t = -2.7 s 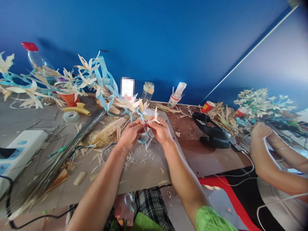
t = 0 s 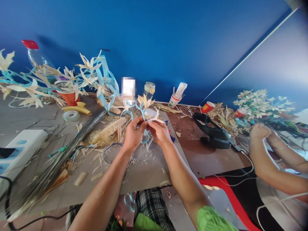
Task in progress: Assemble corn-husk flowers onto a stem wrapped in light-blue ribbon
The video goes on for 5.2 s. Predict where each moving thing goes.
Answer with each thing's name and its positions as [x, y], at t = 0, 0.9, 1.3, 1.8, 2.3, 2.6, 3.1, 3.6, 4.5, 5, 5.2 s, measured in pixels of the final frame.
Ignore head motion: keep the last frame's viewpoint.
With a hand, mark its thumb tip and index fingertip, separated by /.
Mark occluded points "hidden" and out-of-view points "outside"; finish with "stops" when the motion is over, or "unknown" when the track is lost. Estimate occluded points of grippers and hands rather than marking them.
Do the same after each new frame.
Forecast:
corn-husk flower sprig with light-blue ribbon stem: [144, 116] [143, 119] [141, 118] [138, 117] [138, 115] [138, 115] stops
blue hot glue gun: [171, 137] hidden hidden [163, 130] [163, 129] [165, 126] [180, 127] [167, 131] [168, 130] [167, 129] [169, 131]
left hand: [148, 123]/[148, 123] [147, 121]/[145, 125] [144, 121]/[142, 125] [143, 120]/[141, 122] [143, 121]/[142, 121] [144, 122]/[142, 121] [142, 122]/[139, 122] stops
right hand: [149, 122]/[149, 122] [148, 125]/[148, 125] [151, 121]/[150, 121] [168, 132]/[168, 133] [160, 135]/[165, 129] [165, 131]/[166, 131] [172, 133]/[168, 125] [158, 136]/[158, 136] [158, 134]/[160, 134] [157, 134]/[159, 135] [159, 135]/[159, 135]

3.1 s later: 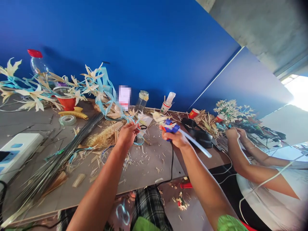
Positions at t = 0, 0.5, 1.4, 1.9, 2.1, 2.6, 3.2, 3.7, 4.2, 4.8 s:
corn-husk flower sprig with light-blue ribbon stem: [134, 120] [135, 121] [135, 121] [135, 121] [135, 121] [135, 119] [142, 121] stops
blue hot glue gun: [171, 128] [160, 132] [161, 131] [160, 131] [162, 132] [161, 132] hidden hidden [167, 138] [167, 138]
left hand: [139, 125]/[136, 125] [140, 125]/[138, 126] [140, 125]/[137, 126] [140, 125]/[137, 126] [140, 125]/[137, 126] [140, 124]/[136, 124] [145, 128]/[143, 127] [149, 128]/[145, 129] [148, 127]/[144, 130] [152, 127]/[147, 127]
right hand: [165, 133]/[161, 127] [153, 137]/[153, 137] [153, 135]/[154, 135] [152, 135]/[153, 136] [154, 136]/[154, 136] [160, 137]/[161, 135] [145, 123]/[145, 123] [145, 127]/[144, 126] [147, 126]/[146, 125] [150, 123]/[150, 123]

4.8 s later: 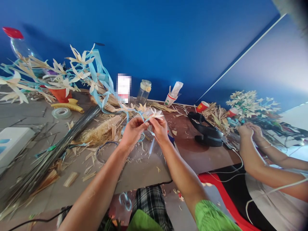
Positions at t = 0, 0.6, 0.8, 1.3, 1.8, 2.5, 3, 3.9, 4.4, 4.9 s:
left hand: [151, 123]/[146, 123] [147, 122]/[145, 121] [149, 122]/[146, 124] [151, 124]/[148, 128] [150, 128]/[148, 132] [153, 127]/[148, 133] [144, 121]/[142, 128] [147, 121]/[144, 130] [148, 124]/[147, 133] [143, 120]/[144, 122]
right hand: [150, 118]/[150, 118] [149, 119]/[150, 120] [150, 119]/[150, 120] [150, 119]/[150, 120] [152, 122]/[150, 124] [150, 122]/[150, 126] [149, 118]/[151, 130] [144, 125]/[143, 124] [149, 121]/[150, 127] [153, 122]/[151, 125]

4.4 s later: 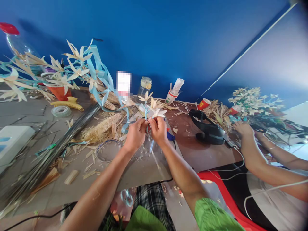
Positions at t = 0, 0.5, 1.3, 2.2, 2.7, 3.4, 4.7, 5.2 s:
corn-husk flower sprig with light-blue ribbon stem: [146, 113] [141, 111] [148, 116] [148, 111] [143, 112] [149, 112] [147, 112] [153, 115]
left hand: [148, 122]/[147, 131] [143, 118]/[144, 120] [153, 122]/[147, 124] [149, 124]/[147, 119] [143, 117]/[140, 115] [150, 123]/[147, 117] [147, 122]/[145, 117] [154, 125]/[151, 126]
right hand: [149, 119]/[150, 125] [153, 120]/[151, 123] [150, 125]/[148, 120] [150, 116]/[151, 122] [157, 115]/[150, 115] [149, 117]/[152, 121] [151, 122]/[149, 121] [155, 120]/[150, 119]

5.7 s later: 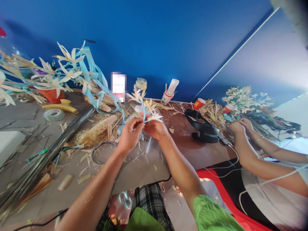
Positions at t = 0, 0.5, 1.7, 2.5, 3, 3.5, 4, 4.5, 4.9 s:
corn-husk flower sprig with light-blue ribbon stem: [144, 114] [136, 111] [138, 116] [137, 115] [137, 115] [137, 115] [136, 116] [131, 111] [128, 107]
left hand: [143, 124]/[144, 123] [136, 120]/[135, 119] [139, 120]/[137, 121] [141, 123]/[137, 121] [141, 122]/[137, 122] [139, 120]/[138, 121] [140, 121]/[137, 124] [137, 118]/[134, 119] [135, 118]/[135, 117]
right hand: [147, 121]/[147, 119] [152, 120]/[146, 124] [148, 125]/[148, 122] [143, 122]/[143, 122] [145, 124]/[142, 123] [142, 122]/[143, 127] [152, 130]/[150, 132] [144, 110]/[142, 109] [130, 113]/[130, 116]

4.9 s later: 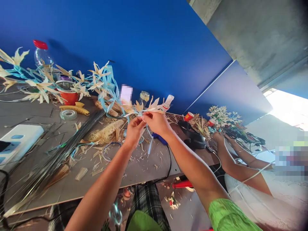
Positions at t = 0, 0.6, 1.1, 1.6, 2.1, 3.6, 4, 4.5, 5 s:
corn-husk flower sprig with light-blue ribbon stem: [142, 112] [146, 114] [144, 113] [146, 116] [148, 117] [150, 116] [151, 117] stops
left hand: [149, 120]/[147, 120] [148, 120]/[146, 121] [146, 119]/[143, 120] [146, 120]/[144, 121] [149, 122]/[146, 122] [152, 123]/[148, 125] [152, 123]/[148, 126] [153, 124]/[150, 125] [153, 125]/[151, 126]
right hand: [143, 116]/[143, 119] [144, 115]/[147, 118] [143, 116]/[146, 119] [146, 117]/[149, 120] [150, 121]/[149, 119] [147, 118]/[152, 124] [149, 118]/[153, 124] [149, 120]/[153, 123] [150, 121]/[152, 125]

